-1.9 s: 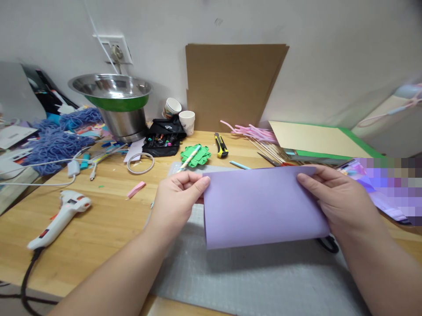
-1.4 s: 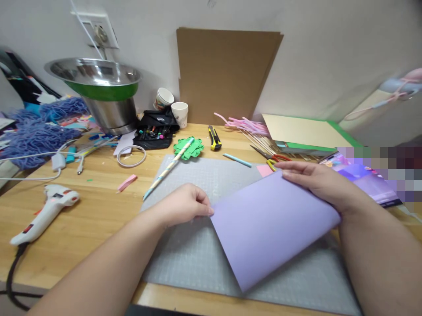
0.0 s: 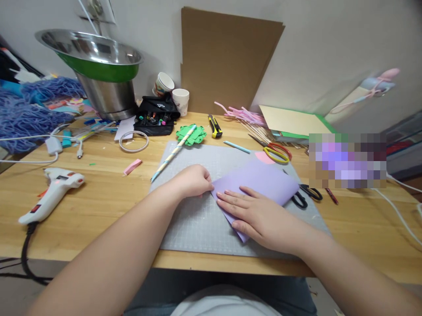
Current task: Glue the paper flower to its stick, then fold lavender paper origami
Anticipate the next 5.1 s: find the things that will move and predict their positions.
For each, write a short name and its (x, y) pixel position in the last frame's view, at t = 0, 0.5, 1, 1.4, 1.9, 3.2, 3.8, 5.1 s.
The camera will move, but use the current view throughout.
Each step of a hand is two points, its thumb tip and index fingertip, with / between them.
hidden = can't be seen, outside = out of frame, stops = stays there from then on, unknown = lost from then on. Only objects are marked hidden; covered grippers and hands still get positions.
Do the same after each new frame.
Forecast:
lavender paper sheet: (257, 190) (256, 189) (260, 187) (260, 186) (261, 185) (259, 185) (251, 194) (249, 206)
left hand: (212, 190)/(210, 192) (212, 189)/(210, 192) (213, 188)/(209, 191) (213, 188)/(210, 191) (211, 185)/(209, 185) (240, 261)/(247, 238) (240, 258)/(247, 238) (239, 192)/(235, 174)
right hand: (234, 224)/(215, 204) (242, 233)/(222, 212) (264, 264)/(240, 238) (268, 273)/(242, 249) (269, 272)/(243, 246) (273, 251)/(255, 227) (300, 213)/(283, 202) (269, 204)/(278, 186)

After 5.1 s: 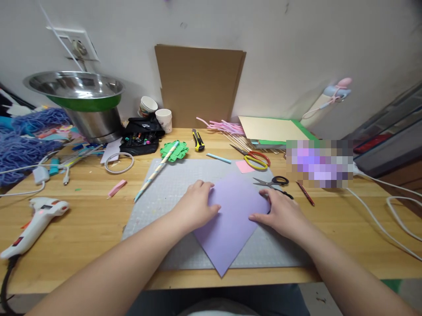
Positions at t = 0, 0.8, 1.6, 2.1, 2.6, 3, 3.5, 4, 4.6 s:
lavender paper sheet: (231, 218) (224, 221) (224, 230) (223, 232) (223, 235) (222, 234) stops
left hand: (218, 205)/(215, 187) (203, 179)/(201, 188) (203, 185)/(202, 194) (206, 187)/(206, 196) (210, 191)/(210, 197) (209, 190)/(207, 200) (211, 195)/(213, 199) (209, 196)/(213, 203) (210, 191)/(211, 197)
right hand: (251, 213)/(259, 194) (233, 183)/(231, 184) (235, 182)/(236, 173) (209, 184)/(204, 185) (210, 186)/(212, 194) (212, 187)/(206, 186) (212, 185)/(213, 189) (210, 185)/(213, 188) (210, 186)/(212, 180)

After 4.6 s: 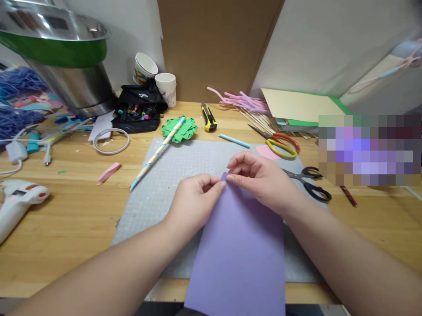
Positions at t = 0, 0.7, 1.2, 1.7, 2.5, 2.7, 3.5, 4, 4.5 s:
lavender paper sheet: (241, 244) (242, 243) (228, 235) (227, 223) (230, 229) (230, 229) (229, 226) stops
left hand: (226, 183)/(227, 191) (222, 183)/(217, 192) (209, 173)/(203, 181) (208, 177)/(206, 173) stops
right hand: (227, 177)/(230, 169) (225, 175)/(222, 170) (221, 214)/(211, 207) (220, 275)/(203, 240) (272, 202)/(252, 191) (273, 192)/(253, 182) (263, 193)/(258, 185) (266, 206)/(261, 191) (280, 245)/(265, 225)

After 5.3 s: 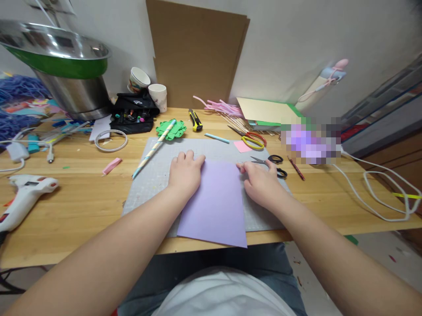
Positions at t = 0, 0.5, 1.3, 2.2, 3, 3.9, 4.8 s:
lavender paper sheet: (215, 200) (216, 201) (215, 202) (214, 201) (215, 200) (217, 165) (218, 160)
left hand: (198, 164)/(202, 163) (199, 163)/(202, 164) (199, 164)/(201, 165) (199, 163)/(202, 164) (200, 163)/(203, 164) (220, 177)/(222, 182) (224, 182)/(225, 185)
right hand: (253, 180)/(240, 174) (243, 174)/(239, 169) (257, 202)/(241, 192) (270, 255)/(244, 238) (242, 250)/(234, 224) (255, 191)/(248, 186) (242, 189)/(225, 178)

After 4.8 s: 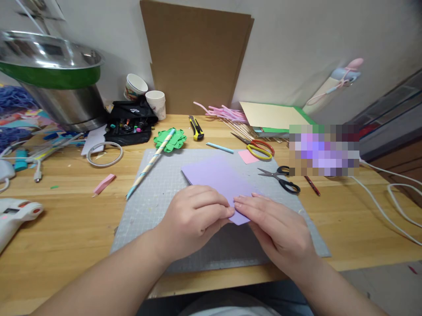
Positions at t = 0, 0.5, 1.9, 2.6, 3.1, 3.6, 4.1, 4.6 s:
left hand: (232, 215)/(232, 218) (234, 215)/(231, 218) (228, 203)/(228, 204) (229, 202)/(224, 207) (229, 202)/(224, 208) (228, 205)/(223, 210) (231, 207)/(229, 208) (231, 208)/(230, 212)
right hand: (252, 218)/(233, 208) (244, 217)/(234, 212) (239, 207)/(233, 203) (238, 209)/(230, 202) (238, 209)/(230, 202) (238, 212)/(228, 205) stops

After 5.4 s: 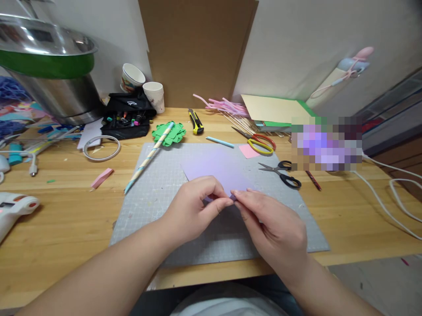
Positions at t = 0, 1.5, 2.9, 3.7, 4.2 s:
lavender paper sheet: (221, 174) (223, 180) (230, 191) stops
left hand: (231, 199)/(225, 205) (217, 215)/(219, 224) (233, 223)/(236, 200) (236, 213)/(237, 188) (236, 213)/(237, 188)
right hand: (243, 209)/(232, 197) (247, 214)/(239, 189) (234, 163)/(225, 156) (235, 161)/(227, 155) (240, 166)/(230, 161)

